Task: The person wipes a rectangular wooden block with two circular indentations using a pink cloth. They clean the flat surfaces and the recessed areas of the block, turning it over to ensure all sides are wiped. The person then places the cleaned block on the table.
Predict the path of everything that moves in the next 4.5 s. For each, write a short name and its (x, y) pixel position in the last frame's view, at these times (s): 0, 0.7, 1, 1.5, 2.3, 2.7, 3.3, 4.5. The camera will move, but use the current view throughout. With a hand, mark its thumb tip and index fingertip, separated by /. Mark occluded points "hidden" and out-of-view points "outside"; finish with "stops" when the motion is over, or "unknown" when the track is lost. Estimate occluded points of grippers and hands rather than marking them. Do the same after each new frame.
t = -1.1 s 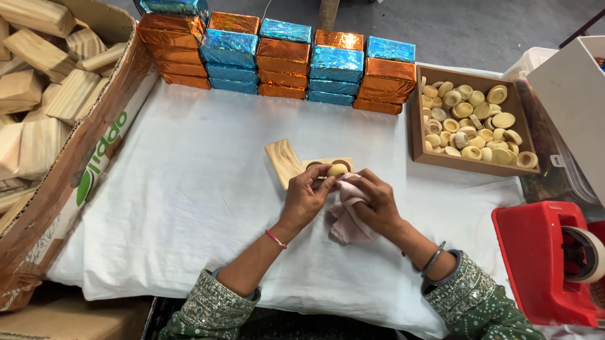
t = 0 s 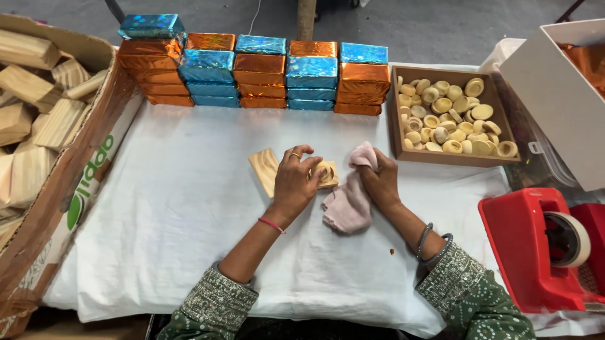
pink cloth: (352, 196) (358, 191) (353, 194) (339, 196) (345, 194) (341, 190) (284, 182) (306, 187)
wooden block with two round recesses and swivel lid: (288, 173) (288, 173) (288, 173) (295, 172) (306, 176) (306, 174) (281, 177) (289, 180)
left hand: (324, 170)/(320, 160) (248, 149)/(246, 160) (256, 150)/(249, 172) (296, 164)/(257, 153) (305, 197)/(306, 160) (304, 195)/(299, 158) (291, 198)/(283, 172) (294, 201)/(287, 170)
right hand: (361, 160)/(356, 159) (368, 164)/(365, 149) (354, 175)/(352, 142) (328, 198)/(327, 159) (333, 184)/(335, 158) (331, 212)/(334, 159) (286, 183)/(283, 158) (309, 200)/(312, 165)

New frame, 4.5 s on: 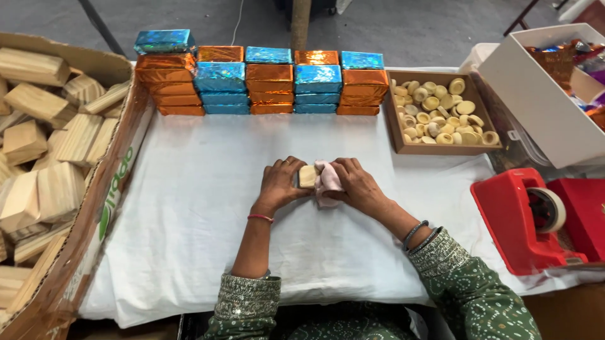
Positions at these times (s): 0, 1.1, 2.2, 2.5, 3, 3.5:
pink cloth: (328, 182) (442, 187) (442, 187) (442, 187) (442, 187) hidden
wooden block with two round recesses and swivel lid: (310, 177) (321, 177) (317, 171) (317, 170) (318, 173) (319, 166)
left hand: (316, 196)/(306, 168) (313, 197)/(305, 163) (316, 189)/(299, 162) (296, 186)/(274, 150) (180, 283)/(173, 272) outside
right hand: (330, 194)/(331, 161) (366, 200)/(366, 166) (329, 188)/(329, 157) (329, 189)/(330, 149) (329, 190)/(331, 153) (333, 183)/(332, 150)

